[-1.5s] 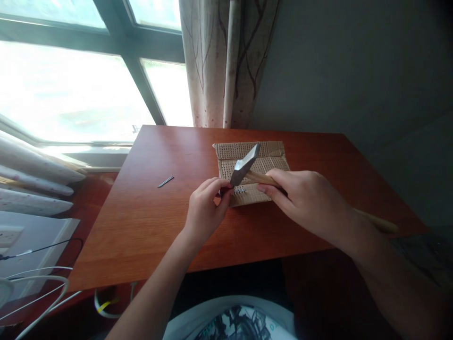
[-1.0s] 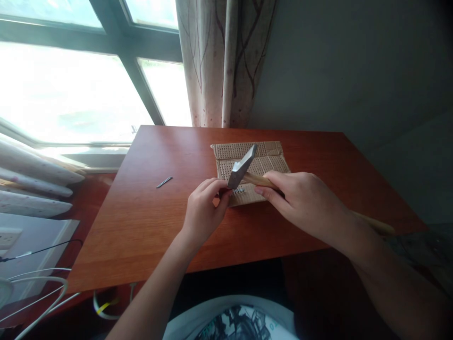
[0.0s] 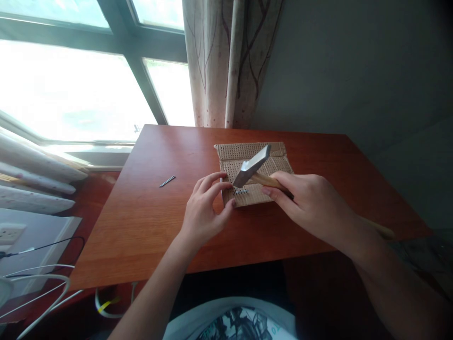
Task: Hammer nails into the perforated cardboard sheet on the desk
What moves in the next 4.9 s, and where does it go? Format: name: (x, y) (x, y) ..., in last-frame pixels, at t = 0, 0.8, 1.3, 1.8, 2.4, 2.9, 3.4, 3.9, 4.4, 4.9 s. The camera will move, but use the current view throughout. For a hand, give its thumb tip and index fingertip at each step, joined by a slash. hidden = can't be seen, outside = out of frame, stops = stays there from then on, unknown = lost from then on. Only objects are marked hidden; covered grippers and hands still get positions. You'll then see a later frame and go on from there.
wooden-handled hammer: (266, 180) (266, 184) (257, 188) (366, 147) (363, 140) (357, 142) (354, 144) (351, 144) (354, 145) (350, 145)
steel nail: (168, 182) (168, 182) (168, 182) (168, 182) (168, 182) (168, 182) (173, 179) (175, 179) (216, 186) (230, 187)
left hand: (231, 200)/(232, 189) (230, 200)/(232, 189) (230, 200)/(232, 189) (231, 199)/(233, 190) (231, 198)/(233, 190) (169, 180)/(167, 175) (172, 180)/(168, 185) (174, 180)/(169, 186) (216, 190)/(213, 186) (226, 192)/(227, 189)
right hand: (265, 189)/(275, 197) (262, 191)/(268, 197) (260, 194)/(264, 199) (330, 142)/(330, 165) (336, 134)/(335, 159) (329, 135)/(331, 161) (325, 137)/(331, 163) (322, 138)/(328, 163) (326, 138)/(332, 164) (322, 139)/(328, 164)

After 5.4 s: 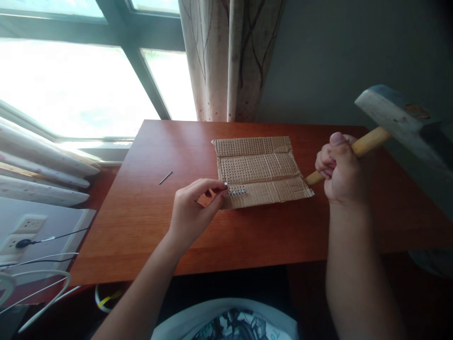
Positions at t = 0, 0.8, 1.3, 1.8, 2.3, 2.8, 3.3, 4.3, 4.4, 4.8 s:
wooden-handled hammer: (371, 141) (372, 142) (372, 142) (312, 157) (266, 175) (261, 176) (259, 180) (255, 183) (257, 181) (253, 185)
left hand: (222, 193)/(225, 190) (222, 192)/(225, 191) (222, 192)/(226, 192) (222, 192)/(226, 193) (222, 192)/(227, 192) (223, 192)/(227, 194) (225, 195)/(229, 190) (230, 202)/(231, 187) stops
right hand: (334, 133)/(341, 163) (333, 134)/(341, 162) (333, 134)/(342, 162) (295, 165)/(306, 177) (265, 185)/(281, 198) (258, 187)/(279, 200) (259, 188)/(277, 201) (257, 190)/(272, 201) (256, 188)/(271, 200) (255, 192)/(265, 199)

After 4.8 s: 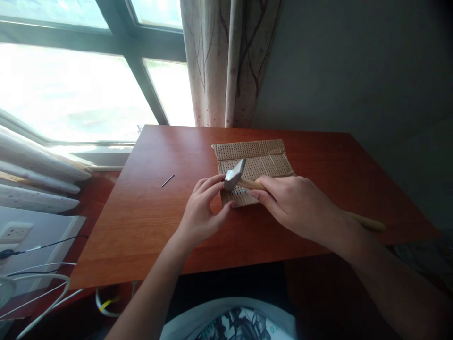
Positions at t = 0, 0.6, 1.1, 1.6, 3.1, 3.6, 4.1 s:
wooden-handled hammer: (253, 185) (254, 185) (252, 188) (258, 187) (383, 159) (370, 159) (368, 163)
steel nail: (168, 181) (168, 181) (168, 181) (168, 181) (173, 180) (212, 183) (223, 187)
left hand: (231, 201)/(233, 188) (232, 202)/(233, 189) (231, 202)/(234, 188) (232, 201)/(234, 187) (173, 185)/(173, 183) (217, 188)/(212, 184) (224, 192)/(224, 190)
right hand: (255, 191)/(264, 198) (257, 192)/(264, 198) (256, 194)/(263, 201) (261, 192)/(264, 198) (349, 149)/(351, 167) (336, 152)/(339, 168) (336, 154)/(339, 170)

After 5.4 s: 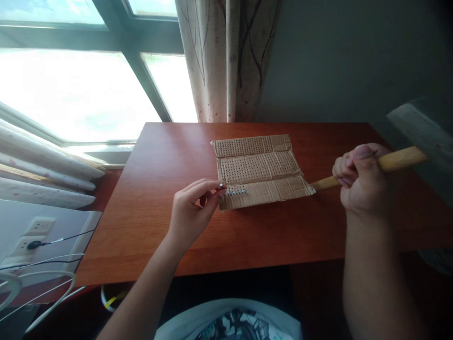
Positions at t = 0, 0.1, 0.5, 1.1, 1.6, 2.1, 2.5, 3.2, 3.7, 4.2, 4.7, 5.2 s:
wooden-handled hammer: (396, 160) (396, 159) (395, 160) (291, 175) (260, 180) (261, 176) (261, 178) (255, 185) (256, 180) (254, 181) (257, 182) (252, 180)
left hand: (223, 194)/(224, 192) (223, 194)/(224, 192) (224, 194)/(225, 193) (225, 195)/(228, 193) (225, 195)/(228, 195) (225, 195)/(228, 195) (225, 195)/(227, 193) (225, 196)/(227, 193) (229, 205)/(230, 186) stops
right hand: (352, 150)/(355, 169) (352, 150)/(356, 170) (352, 150)/(355, 170) (279, 190)/(284, 191) (257, 194)/(266, 204) (255, 189)/(266, 201) (253, 189)/(264, 199) (251, 193)/(261, 200) (255, 190)/(263, 198) (254, 191)/(262, 200) (252, 192)/(258, 198) (248, 188)/(256, 198)

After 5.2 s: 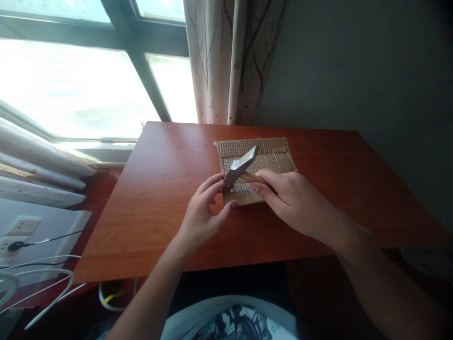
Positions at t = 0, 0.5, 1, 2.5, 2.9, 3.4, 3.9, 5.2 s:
wooden-handled hammer: (255, 178) (259, 175) (258, 178) (255, 187) (327, 154) (315, 184) (305, 203) (305, 203)
left hand: (232, 203)/(233, 187) (232, 203)/(232, 191) (232, 202)/(229, 197) (232, 202)/(230, 194) (230, 199)/(228, 186) (208, 175)/(207, 173) (209, 177)/(209, 176) (220, 177)/(220, 187)
right hand: (254, 185)/(260, 195) (257, 183)/(263, 192) (257, 187)/(266, 198) (254, 193)/(258, 201) (316, 157)/(313, 157) (299, 170)/(301, 164) (291, 168)/(292, 164) (298, 162)/(292, 164)

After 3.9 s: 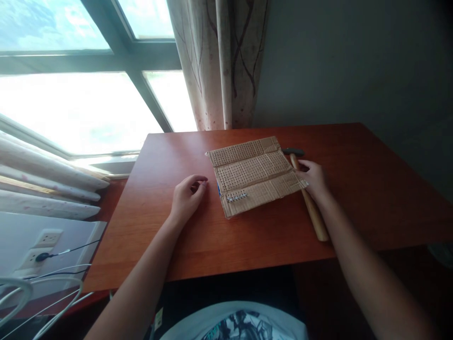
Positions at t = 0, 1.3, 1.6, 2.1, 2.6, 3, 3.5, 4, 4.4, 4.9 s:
perforated cardboard sheet: (253, 174) (254, 173) (254, 173) (254, 175) (256, 170) (252, 178) (252, 178) (253, 180) (298, 167) (353, 146)
blue plastic container: (218, 190) (219, 191) hidden hidden hidden hidden hidden hidden hidden (294, 172)
left hand: (206, 183)/(208, 182) (214, 183)/(216, 194) (215, 185)/(215, 197) (216, 187)/(215, 196) (214, 184)/(212, 198) (214, 184)/(212, 197) (211, 183)/(212, 187) (223, 183)/(222, 173) (258, 172)/(257, 160) (297, 151)/(298, 148)
right hand: (290, 168)/(292, 164) (294, 162)/(289, 164) (292, 169)/(291, 165) (291, 174)/(290, 171) (297, 171)/(296, 168) (290, 177)/(289, 173) (306, 173)/(293, 176) (277, 199)/(262, 190) (305, 188)/(294, 179) (343, 165)/(336, 164)

